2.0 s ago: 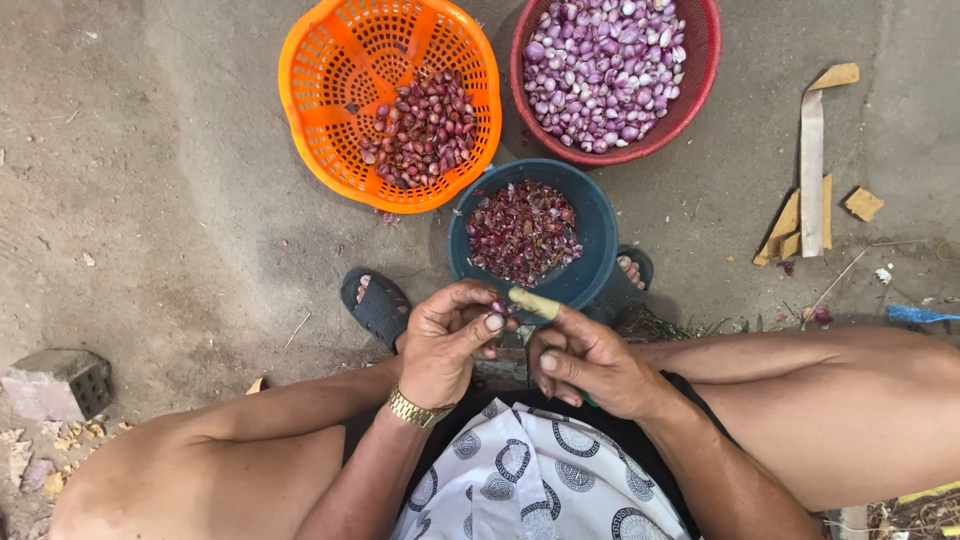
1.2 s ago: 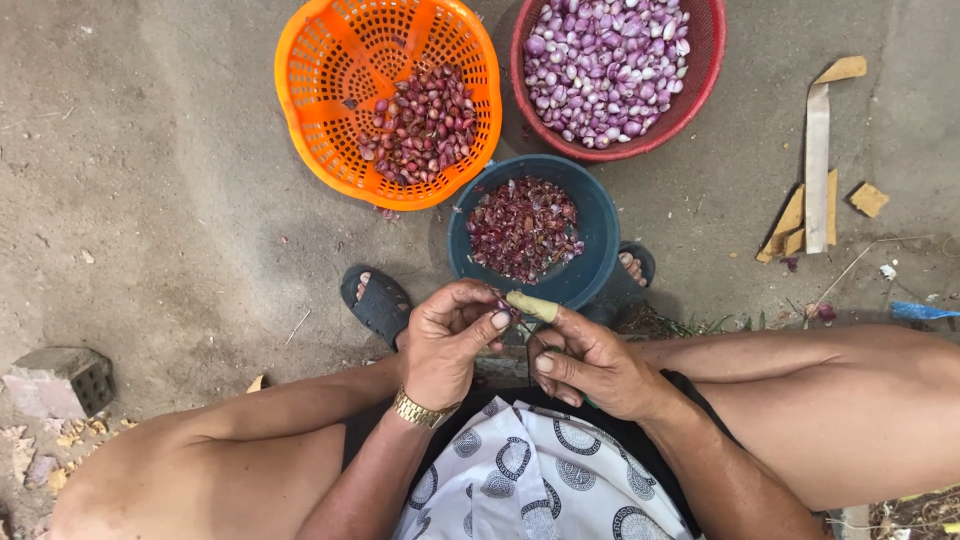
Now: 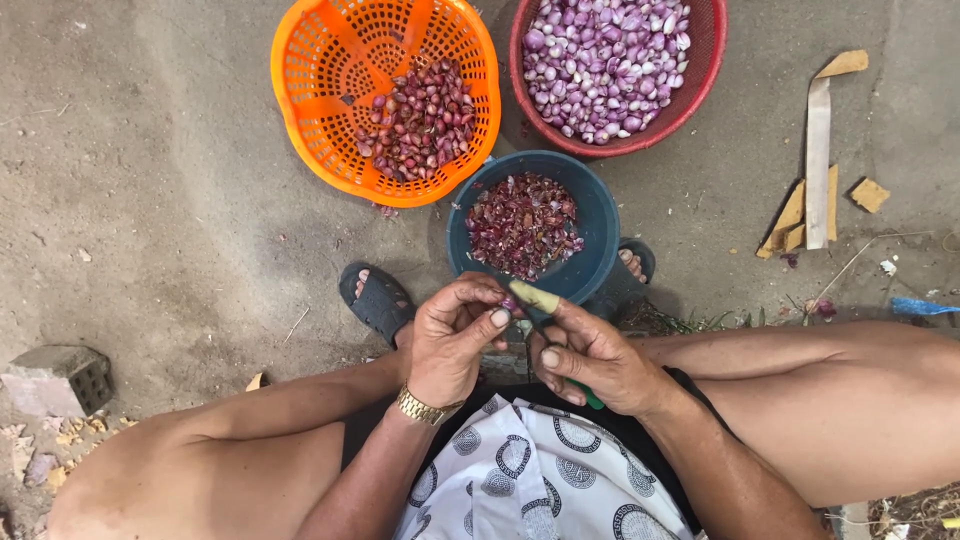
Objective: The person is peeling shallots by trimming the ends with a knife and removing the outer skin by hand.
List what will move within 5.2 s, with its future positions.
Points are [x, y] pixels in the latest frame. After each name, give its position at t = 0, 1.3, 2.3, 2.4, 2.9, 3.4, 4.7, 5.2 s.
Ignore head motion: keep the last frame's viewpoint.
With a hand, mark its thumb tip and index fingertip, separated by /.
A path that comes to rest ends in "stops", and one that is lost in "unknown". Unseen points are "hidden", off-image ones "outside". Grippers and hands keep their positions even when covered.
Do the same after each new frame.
green-handled knife: [546, 339] [556, 286] [551, 309] [552, 309] [549, 308] [537, 339] [540, 343] [549, 333]
red-skinned shallot: hidden hidden hidden hidden hidden [489, 288] [499, 311] [505, 293]
left hand: [504, 309]/[496, 298] [450, 111]/[451, 100] [451, 133]/[439, 126] [457, 136]/[448, 125] [421, 145]/[428, 127] [488, 300]/[481, 276] [497, 319]/[489, 301] [492, 297]/[491, 279]
right hand: [546, 350]/[522, 286] [554, 290]/[552, 254] [541, 299]/[541, 252] [543, 298]/[543, 251] [543, 299]/[538, 251] [541, 331]/[514, 278] [536, 344]/[509, 298] [541, 323]/[523, 273]

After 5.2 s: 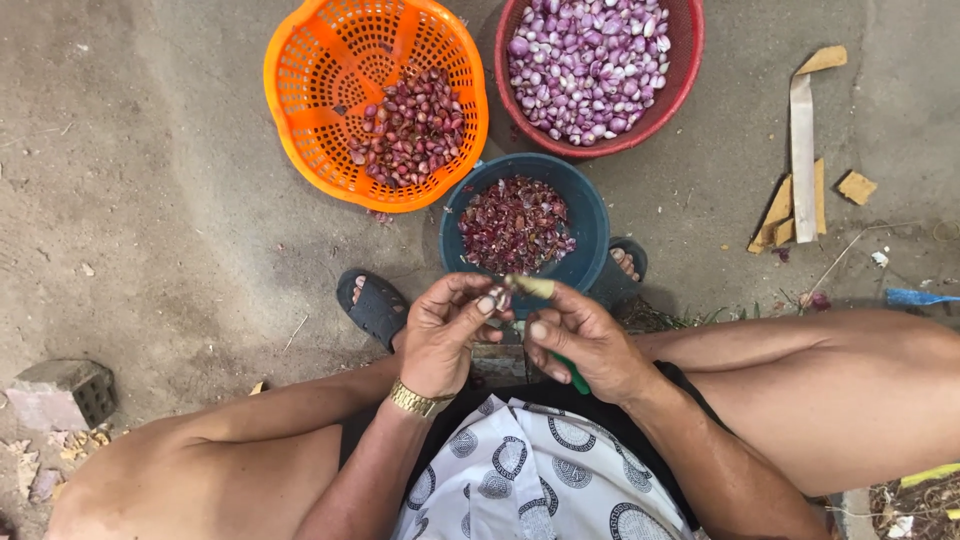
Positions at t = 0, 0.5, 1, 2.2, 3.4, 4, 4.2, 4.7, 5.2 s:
green-handled knife: [543, 333] [538, 320] [533, 328] [538, 316] [533, 325] [538, 328] [540, 325] [534, 330] [521, 320]
left hand: [487, 301]/[485, 284] [479, 304]/[478, 287] [484, 308]/[482, 296] [486, 305]/[488, 289] [516, 310]/[490, 297] [500, 305]/[487, 286] [493, 296]/[484, 279] [489, 302]/[476, 283] [497, 308]/[480, 297]
right hand: [535, 324]/[516, 275] [542, 330]/[519, 274] [539, 338]/[510, 284] [544, 325]/[526, 285] [530, 327]/[514, 282] [535, 324]/[518, 282] [538, 322]/[524, 278] [529, 339]/[516, 269] [526, 346]/[509, 290]

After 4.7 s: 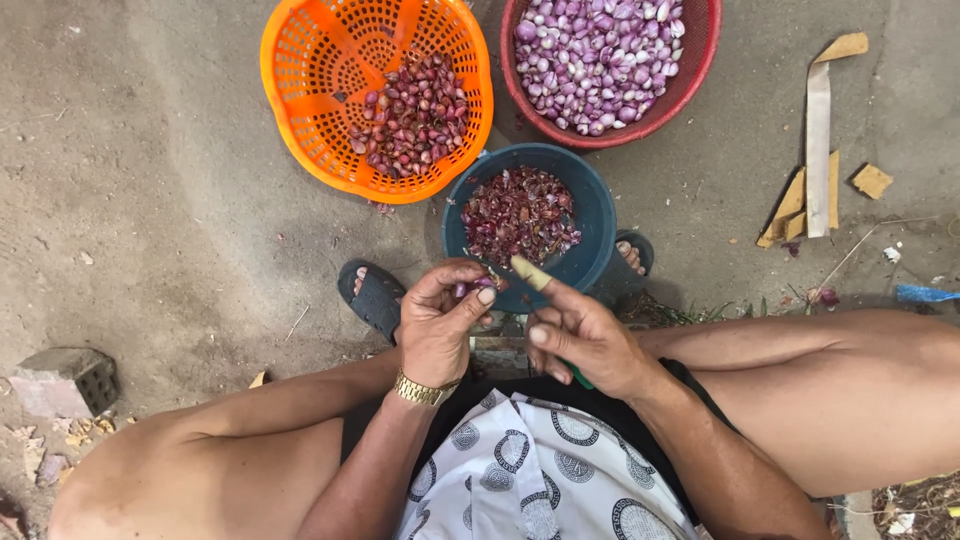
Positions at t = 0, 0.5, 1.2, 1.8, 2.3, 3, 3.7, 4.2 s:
green-handled knife: [537, 321] [523, 311] [543, 306] [549, 311] [547, 312] [521, 317] [539, 298] [536, 296]
red-skinned shallot: [485, 283] [489, 290] [493, 285] [531, 240] [541, 234] hidden hidden hidden
left hand: [491, 292]/[478, 272] [499, 298]/[482, 287] [492, 293]/[480, 276] [523, 232]/[519, 229] [541, 237]/[554, 200] [489, 306]/[478, 287] [493, 304]/[489, 281] [482, 289]/[487, 283]
right hand: [532, 331]/[519, 258] [529, 337]/[511, 280] [541, 310]/[530, 258] [540, 289]/[537, 247] [535, 292]/[523, 264] [534, 333]/[505, 278] [539, 303]/[524, 246] [533, 297]/[526, 251]

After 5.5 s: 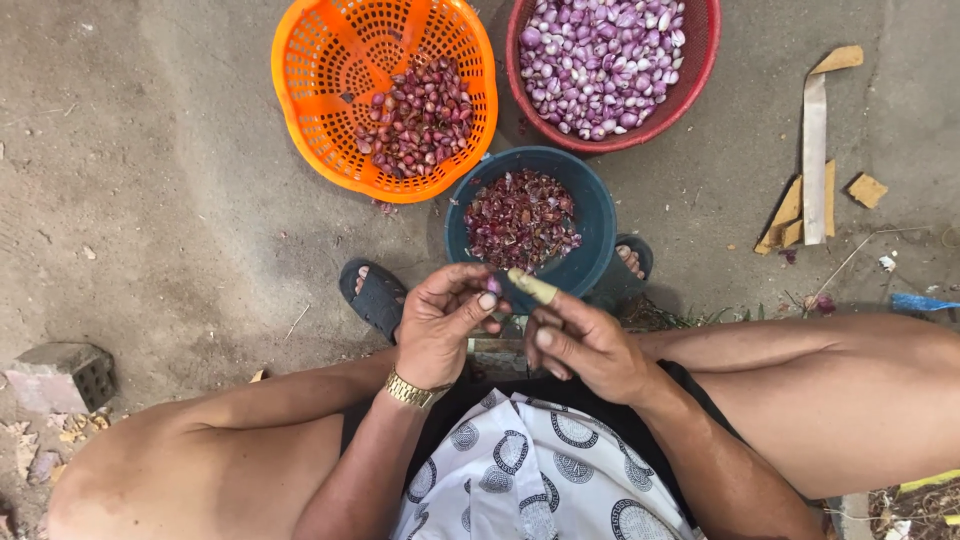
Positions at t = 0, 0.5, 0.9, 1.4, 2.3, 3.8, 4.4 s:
green-handled knife: [531, 312] [527, 316] [546, 323] [558, 320] [531, 318] [554, 284] [526, 297]
left hand: [490, 296]/[488, 273] [503, 312]/[494, 292] [500, 304]/[501, 283] [498, 305]/[500, 284] [501, 308]/[497, 294] [425, 140]/[416, 139] [416, 140]/[411, 130]
right hand: [541, 333]/[521, 271] [537, 338]/[512, 285] [548, 326]/[523, 281] [555, 320]/[537, 267] [536, 347]/[514, 287] [529, 307]/[546, 278] [516, 325]/[529, 268]

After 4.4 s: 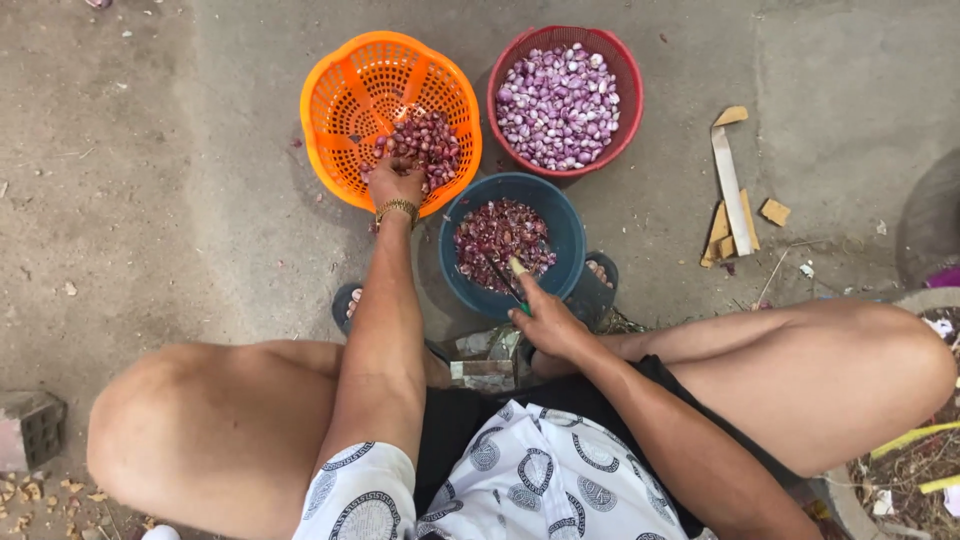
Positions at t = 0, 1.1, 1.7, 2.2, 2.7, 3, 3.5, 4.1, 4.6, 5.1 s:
green-handled knife: [513, 293] [538, 315] [567, 302] [533, 305] [526, 301] [542, 306] [526, 307] [538, 317] stops
reddish-purple shallot: hidden hidden [507, 281] [504, 298] [512, 306] [495, 291] [499, 298] [506, 296] stops
left hand: [413, 177]/[409, 169] [459, 231]/[448, 206] [506, 295]/[497, 278] [508, 307]/[497, 289] [517, 315]/[500, 301] [492, 293]/[498, 280] [501, 307]/[484, 296] [509, 305]/[500, 293] [497, 302]/[492, 288] [502, 298]/[496, 281]
right hand: [506, 315]/[515, 269] [535, 311]/[525, 262] [572, 306]/[543, 266] [543, 325]/[521, 275] [535, 317]/[514, 280] [544, 309]/[524, 277] [536, 326]/[516, 279] stops

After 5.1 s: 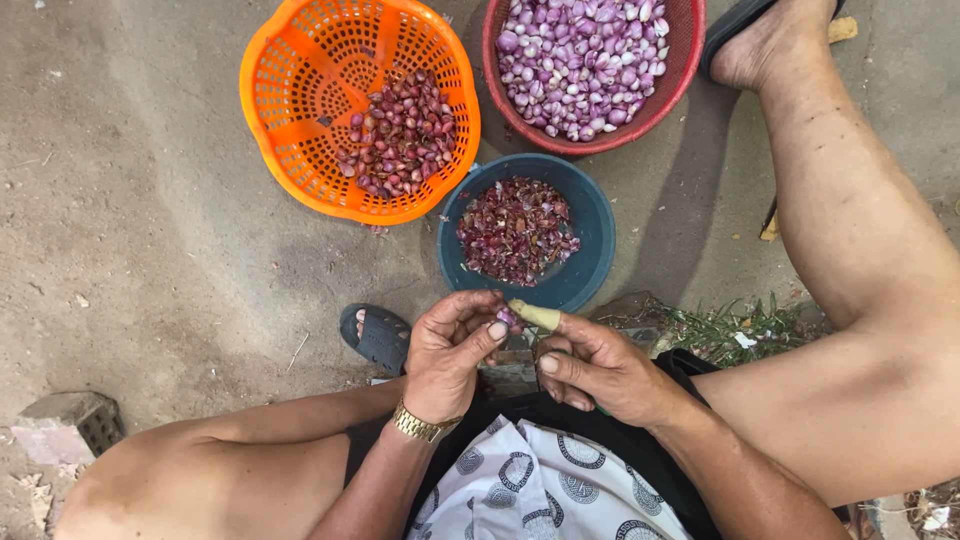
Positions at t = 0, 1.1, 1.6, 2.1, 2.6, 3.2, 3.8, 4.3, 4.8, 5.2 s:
green-handled knife: [549, 349] [556, 344] [532, 345] [550, 344] [545, 339] [534, 342] [552, 337] [554, 338] [532, 345] [531, 338]
left hand: [503, 326]/[496, 302] [483, 315]/[488, 295] [496, 333]/[485, 314] [496, 323]/[492, 308] [512, 335]/[504, 320] [507, 333]/[492, 325] [498, 325]/[490, 315] [507, 334]/[497, 316] [491, 325]/[481, 315] [507, 330]/[490, 321]
right hand: [548, 359]/[522, 304] [556, 340]/[537, 280] [541, 372]/[516, 314] [555, 357]/[532, 295] [550, 358]/[523, 299] [548, 372]/[521, 306] [555, 359]/[530, 293] [554, 353]/[528, 297] [551, 371]/[525, 299] [547, 364]/[520, 311]

